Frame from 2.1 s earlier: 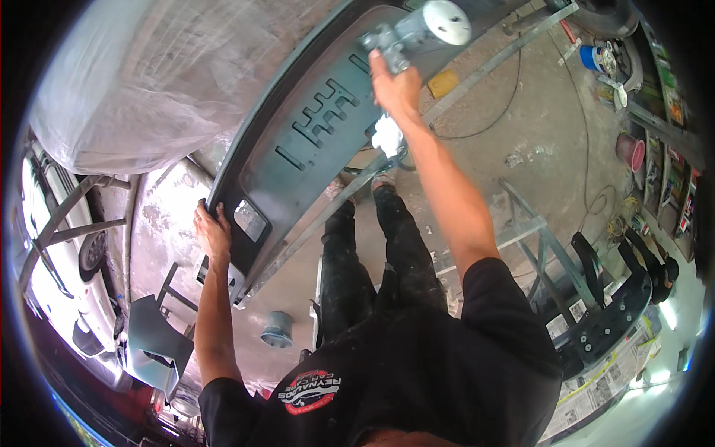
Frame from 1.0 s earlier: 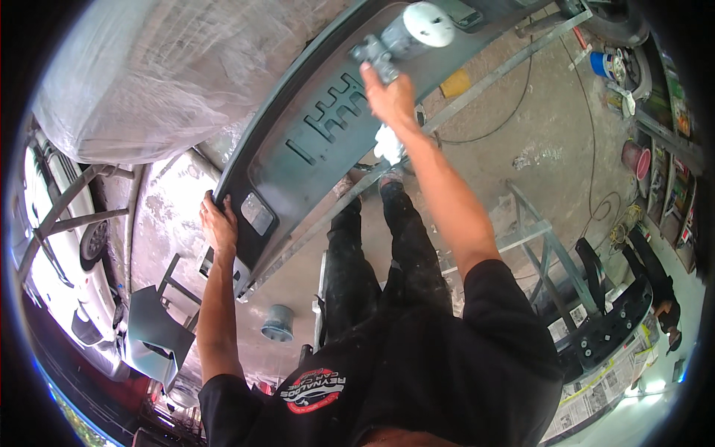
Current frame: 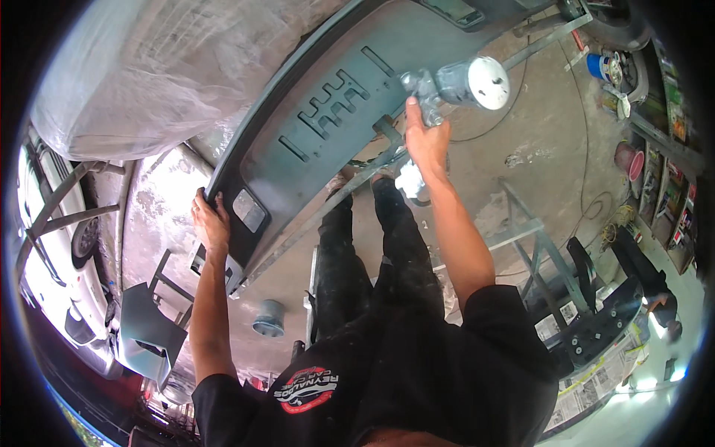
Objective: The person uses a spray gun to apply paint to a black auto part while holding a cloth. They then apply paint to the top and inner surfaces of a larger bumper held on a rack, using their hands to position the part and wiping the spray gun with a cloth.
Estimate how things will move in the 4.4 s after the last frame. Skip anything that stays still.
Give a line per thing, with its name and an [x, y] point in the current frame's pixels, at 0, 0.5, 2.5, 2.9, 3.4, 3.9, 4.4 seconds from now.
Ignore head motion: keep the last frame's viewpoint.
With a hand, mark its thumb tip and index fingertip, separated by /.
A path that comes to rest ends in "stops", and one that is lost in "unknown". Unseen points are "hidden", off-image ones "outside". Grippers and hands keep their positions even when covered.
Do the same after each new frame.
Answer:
spray gun with white-lidded cup and rag: [445, 89] [427, 86] [383, 71] [361, 81] [343, 87] [374, 97] [350, 93]
large dark grey bumper: [330, 110] [327, 109] [352, 105] [349, 106] [345, 108] [350, 109] [332, 123]
left hand: [217, 192]/[200, 186] [217, 192]/[199, 187] [218, 175]/[206, 173] [220, 172]/[210, 163] [224, 176]/[209, 172] [227, 181]/[213, 187] [227, 181]/[212, 185]
right hand: [411, 98]/[409, 113] [401, 103]/[404, 108] [355, 111]/[369, 116] [345, 121]/[364, 124] [330, 120]/[348, 115] [344, 130]/[358, 132] [314, 121]/[324, 125]

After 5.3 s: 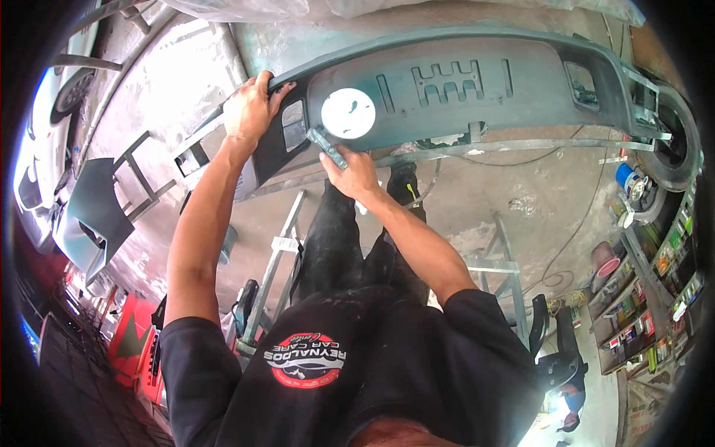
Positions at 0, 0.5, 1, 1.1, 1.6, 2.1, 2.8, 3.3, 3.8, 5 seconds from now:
spray gun with white-lidded cup and rag: [338, 126] [338, 167] [316, 188] [302, 189] [218, 212] [315, 180] [563, 249] [562, 262] [576, 255] [641, 246]
large dark grey bumper: [441, 89] [442, 78] [444, 56] stops
left hand: [288, 82]/[268, 76] [262, 114]/[236, 99] [351, 224]/[332, 218] [356, 227]/[333, 217] [339, 227]/[327, 214] [348, 231]/[360, 233] [476, 249]/[478, 245] [473, 251]/[470, 248] [487, 261]/[487, 254] [638, 270]/[646, 270]
right hand: [325, 153]/[335, 157] [321, 204]/[324, 194] [310, 218]/[312, 197] [298, 221]/[301, 199] [229, 237]/[234, 220] [298, 220]/[312, 211] [544, 236]/[522, 234] [542, 246]/[513, 248] [554, 247]/[524, 245] [627, 262]/[624, 245]

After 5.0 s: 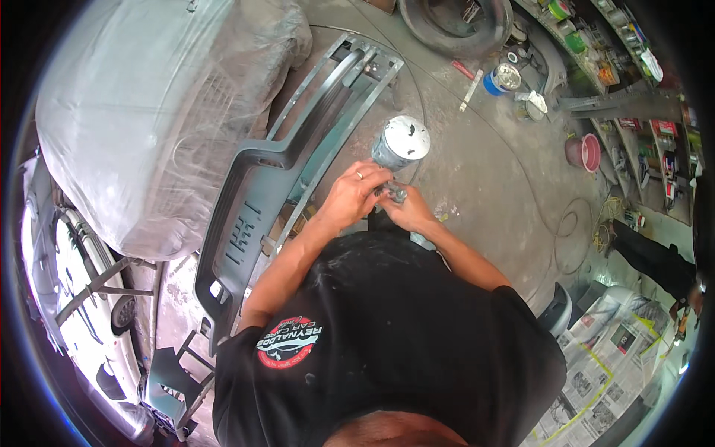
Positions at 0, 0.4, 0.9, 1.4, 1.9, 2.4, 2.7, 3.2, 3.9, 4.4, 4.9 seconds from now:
spray gun with white-lidded cup and rag: [395, 156] [391, 158] [396, 159] [397, 158] [423, 135] [418, 134] [420, 134] [415, 133] [394, 150] [401, 147] [400, 127]
left hand: [381, 185]/[387, 171] [383, 190]/[392, 181] [387, 191]/[394, 182] [388, 191]/[396, 182] [391, 196]/[393, 198] [410, 210]/[413, 211] [414, 211]/[414, 212] [407, 213]/[405, 207] [381, 184]/[394, 174] [375, 171]/[373, 161] [397, 202]/[401, 200]
right hand: [378, 193]/[379, 183] [381, 201]/[383, 189] [383, 203]/[384, 191] [383, 203]/[384, 192] [394, 161]/[396, 170] [395, 155]/[393, 164] [396, 157]/[396, 166] [394, 162]/[402, 165] [380, 194]/[384, 187] [380, 184]/[381, 181] [377, 148]/[380, 166]

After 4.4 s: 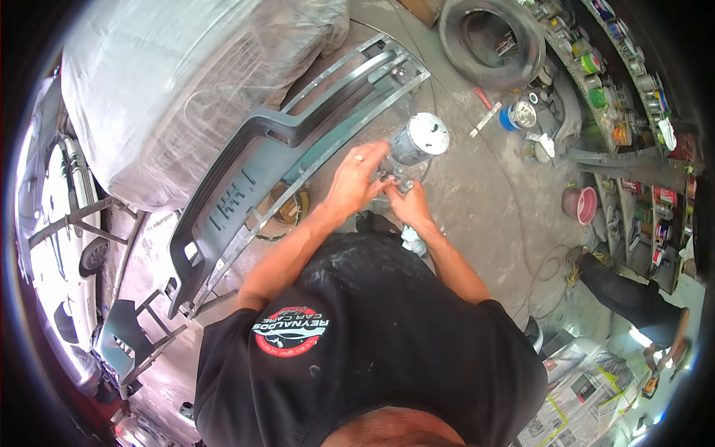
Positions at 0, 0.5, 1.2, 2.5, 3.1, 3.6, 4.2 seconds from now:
spray gun with white-lidded cup and rag: [411, 150] [415, 130] [412, 124] [401, 113] [399, 112] [394, 131] [430, 128]
left hand: [382, 164]/[382, 155] [393, 202]/[398, 202] [397, 198]/[403, 195] [288, 265]/[288, 269] [283, 244]/[286, 247] [274, 237]/[276, 242] [280, 227]/[279, 234]
right hand: [382, 179]/[384, 178] [388, 144]/[386, 163] [385, 139]/[388, 161] [383, 127]/[384, 143] [378, 131]/[385, 137] [359, 150]/[365, 166] [406, 143]/[405, 160]

